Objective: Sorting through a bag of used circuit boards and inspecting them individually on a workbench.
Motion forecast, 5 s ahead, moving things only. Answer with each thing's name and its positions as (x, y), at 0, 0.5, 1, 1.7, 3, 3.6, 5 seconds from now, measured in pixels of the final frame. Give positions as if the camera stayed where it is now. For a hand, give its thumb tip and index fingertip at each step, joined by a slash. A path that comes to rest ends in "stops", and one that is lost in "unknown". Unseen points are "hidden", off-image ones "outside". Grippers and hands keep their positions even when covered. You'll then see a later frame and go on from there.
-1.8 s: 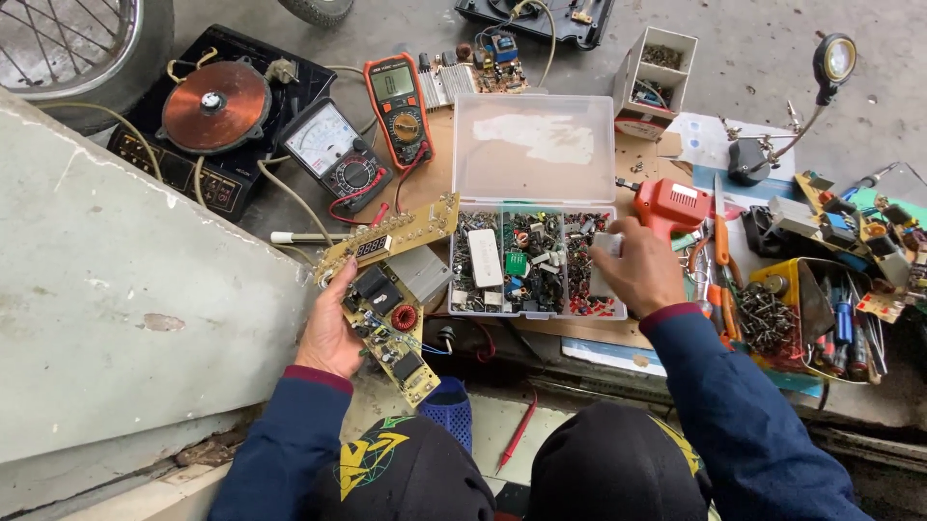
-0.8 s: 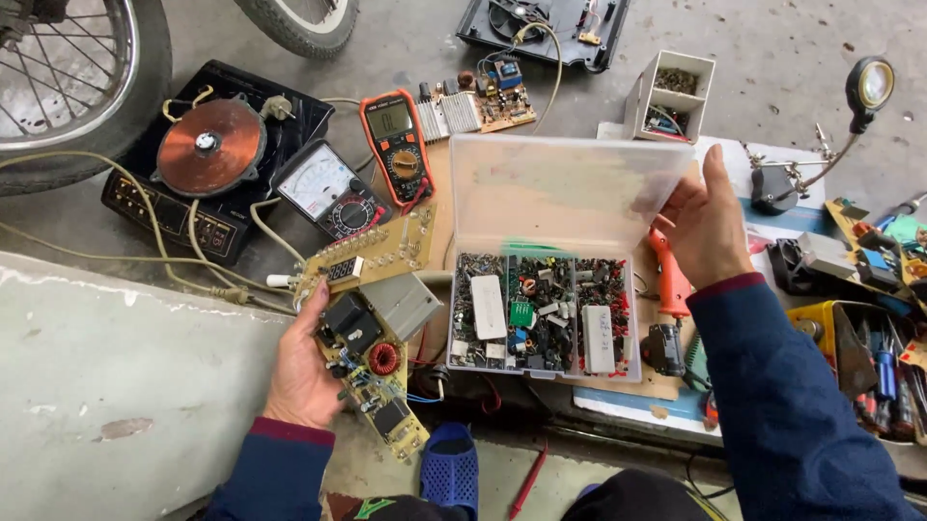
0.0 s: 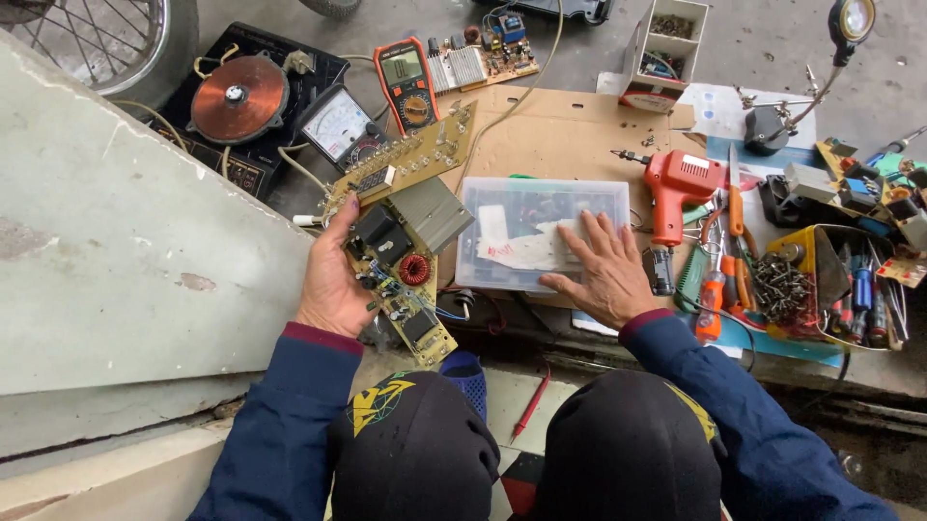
clear plastic parts box with hinged lid: (542, 236) (578, 222) stops
circuit board with heatsink and red coil: (406, 266) (525, 256) (554, 246) (578, 238) stops
long yellow display circuit board: (398, 164) (510, 186) (500, 209) (504, 199) stops
metal timer switch with black knob: hidden hidden hidden (840, 458) (819, 385) (787, 405) (765, 456)
left hand: (353, 194)/(374, 197) (479, 203)/(486, 207) (513, 226)/(514, 226) (508, 242)/(503, 262) (850, 359)/(815, 374) (817, 406)/(854, 403) (598, 424)/(611, 380)
right hand: (543, 278)/(562, 228) (602, 259)/(582, 269) (601, 250)/(617, 235) (749, 440)/(730, 436) (817, 420)/(865, 368) (808, 393)/(766, 392) (763, 458)/(791, 465)

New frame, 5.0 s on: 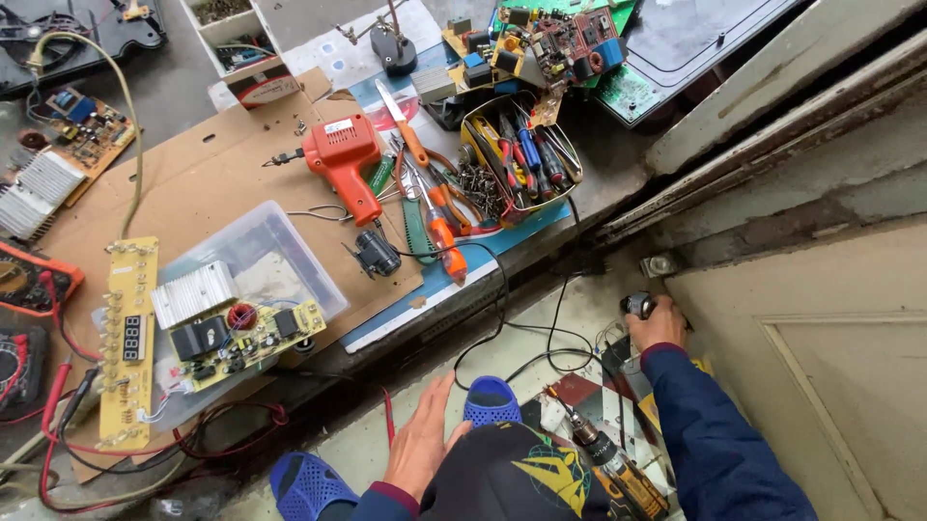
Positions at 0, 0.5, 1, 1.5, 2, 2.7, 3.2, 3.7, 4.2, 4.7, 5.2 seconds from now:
metal timer switch with black knob: (637, 305) (536, 296) (382, 329) (399, 348) (394, 338) (402, 328) (399, 369) (413, 347) stops
left hand: (466, 427)/(451, 377) (467, 329)/(479, 309) (319, 326)/(377, 322) (352, 324)/(414, 336) (345, 338)/(404, 335) (367, 351)/(388, 320) (334, 324)/(404, 358) (360, 333)/(412, 352) (372, 330)/(421, 335) (372, 337)/(416, 340) (375, 336)/(420, 343)
right hand: (631, 315)/(655, 302) (528, 347)/(544, 277) (406, 404)/(379, 370) (395, 395)/(378, 369) (398, 373)/(377, 347) (418, 324)/(431, 369) (394, 399)/(385, 384) (405, 372)/(418, 369) (401, 363)/(421, 366) (411, 359)/(431, 364) (409, 370)/(427, 367)

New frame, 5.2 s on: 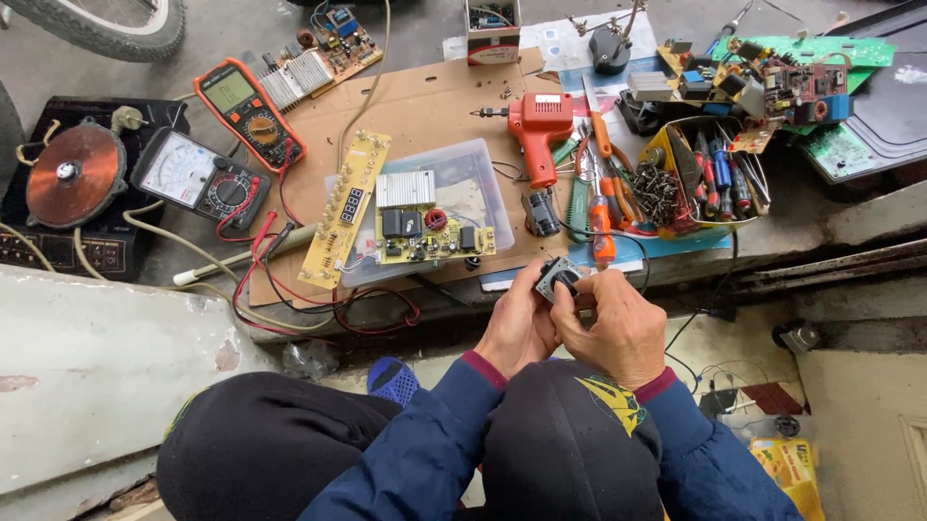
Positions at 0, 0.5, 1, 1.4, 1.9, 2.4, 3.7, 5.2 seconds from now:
metal timer switch with black knob: (559, 281) (556, 282) (565, 280) (658, 296) (749, 359) (755, 357) (737, 354) (762, 346)
round black sensor with long thin wires: (786, 426) (786, 426) (786, 426) hidden hidden hidden hidden (675, 377)
left hand: (535, 255)/(567, 274) (530, 254)/(565, 275) (535, 256)/(574, 277) (570, 275)/(603, 314) (533, 295)/(549, 313) (533, 300)/(547, 317) (509, 307)/(522, 321) (523, 297)/(528, 297)
right hand: (561, 285)/(580, 286) (552, 300)/(590, 258) (547, 304)/(583, 258) (626, 307)/(664, 285) (742, 355)/(742, 385) (734, 351)/(742, 386) (731, 357)/(740, 369) (633, 366)/(637, 360)

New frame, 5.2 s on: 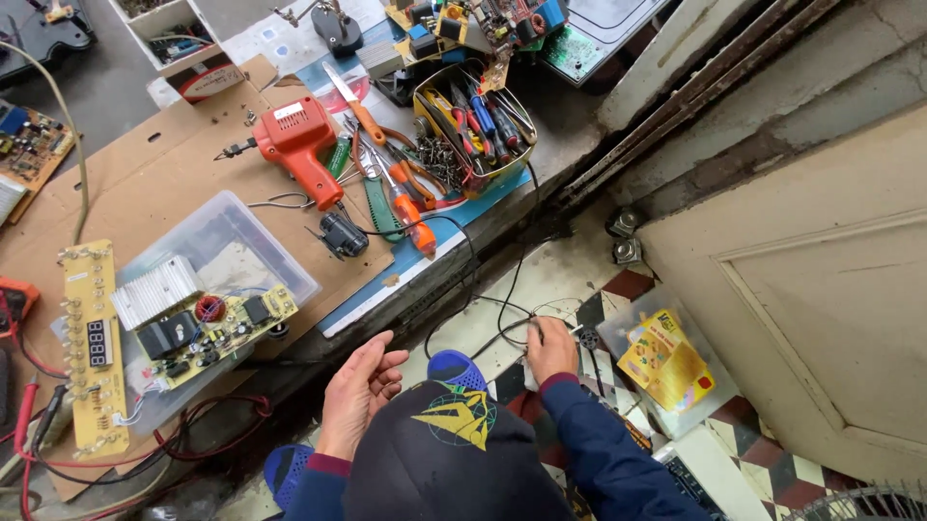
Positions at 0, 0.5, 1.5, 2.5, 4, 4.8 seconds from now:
round black sensor with long thin wires: (558, 333) (664, 234) outside (80, 353) (125, 281) (181, 218)
left hand: (373, 346)/(387, 336) (383, 343)/(400, 327) outside outside outside outside
right hand: (531, 330)/(534, 320) (698, 239)/(673, 227) outside (77, 323)/(83, 345) (182, 255)/(198, 261) (171, 107)/(175, 188)

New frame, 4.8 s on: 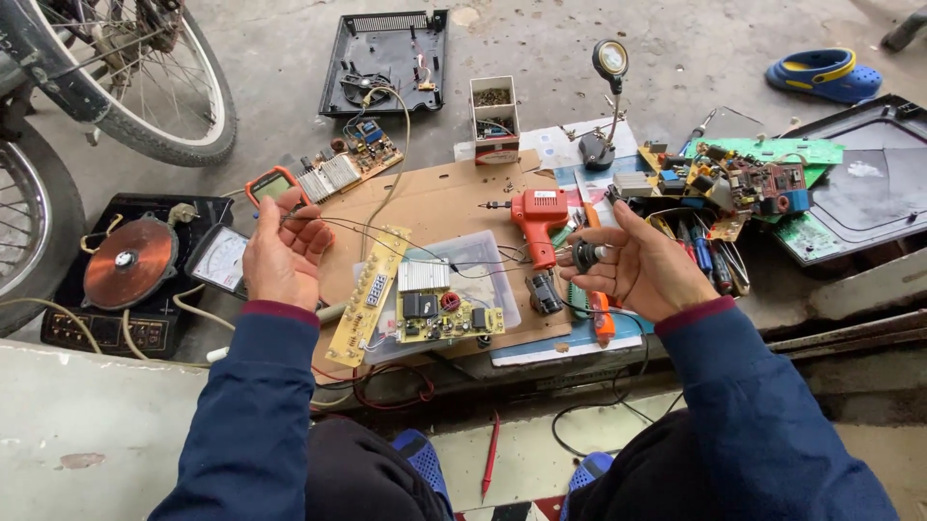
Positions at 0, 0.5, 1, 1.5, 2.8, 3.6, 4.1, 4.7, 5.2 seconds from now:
long yellow display circuit board: (369, 295) (369, 295) (369, 295) (369, 295) (369, 295) (369, 295) (392, 287) stops
left hand: (262, 198)/(290, 191) (283, 201)/(311, 199) (299, 197)/(324, 195) (585, 251)/(604, 220) (646, 357)/(658, 342) (415, 205)/(436, 221) (369, 314)/(350, 308) (390, 351)/(363, 315) (389, 348)/(365, 312)
right hand: (626, 204)/(579, 238) (605, 226)/(585, 237) (611, 215)/(597, 226) (630, 210)/(579, 228) outside (622, 288)/(618, 294) (498, 299)/(524, 291) (494, 310)/(521, 303) (480, 347)/(497, 312)

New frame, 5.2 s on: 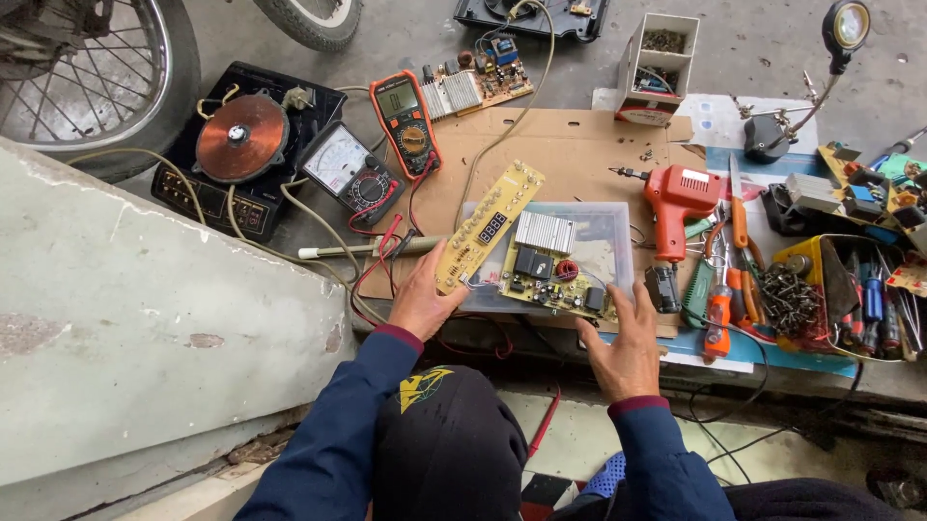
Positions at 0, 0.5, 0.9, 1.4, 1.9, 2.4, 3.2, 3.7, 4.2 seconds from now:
circuit board with heatsink and red coil: (555, 271) (556, 269) (556, 269) (551, 272) (541, 273) (548, 276) (544, 255) stops
long yellow display circuit board: (488, 227) (486, 230) (486, 231) (473, 239) (473, 239) (473, 239) (472, 227) stops
small black component on a short lead: (592, 319) (592, 319) (587, 322) (586, 329) (577, 336) (642, 255) (512, 194) stops
left hand: (465, 292)/(443, 238) (466, 294)/(444, 241) (467, 297)/(445, 244) (560, 330)/(574, 296) (568, 314)/(573, 281) (568, 324)/(584, 290) (424, 282)/(415, 270) (429, 281)/(427, 268) (422, 287)/(420, 273)
right hand: (579, 323)/(611, 286) (624, 313)/(644, 304) (593, 321)/(594, 322) (592, 324)/(605, 326) (592, 325)/(602, 324) (629, 254)/(646, 244) (622, 194)/(630, 157) (701, 291)/(707, 292) (729, 260)/(735, 313)

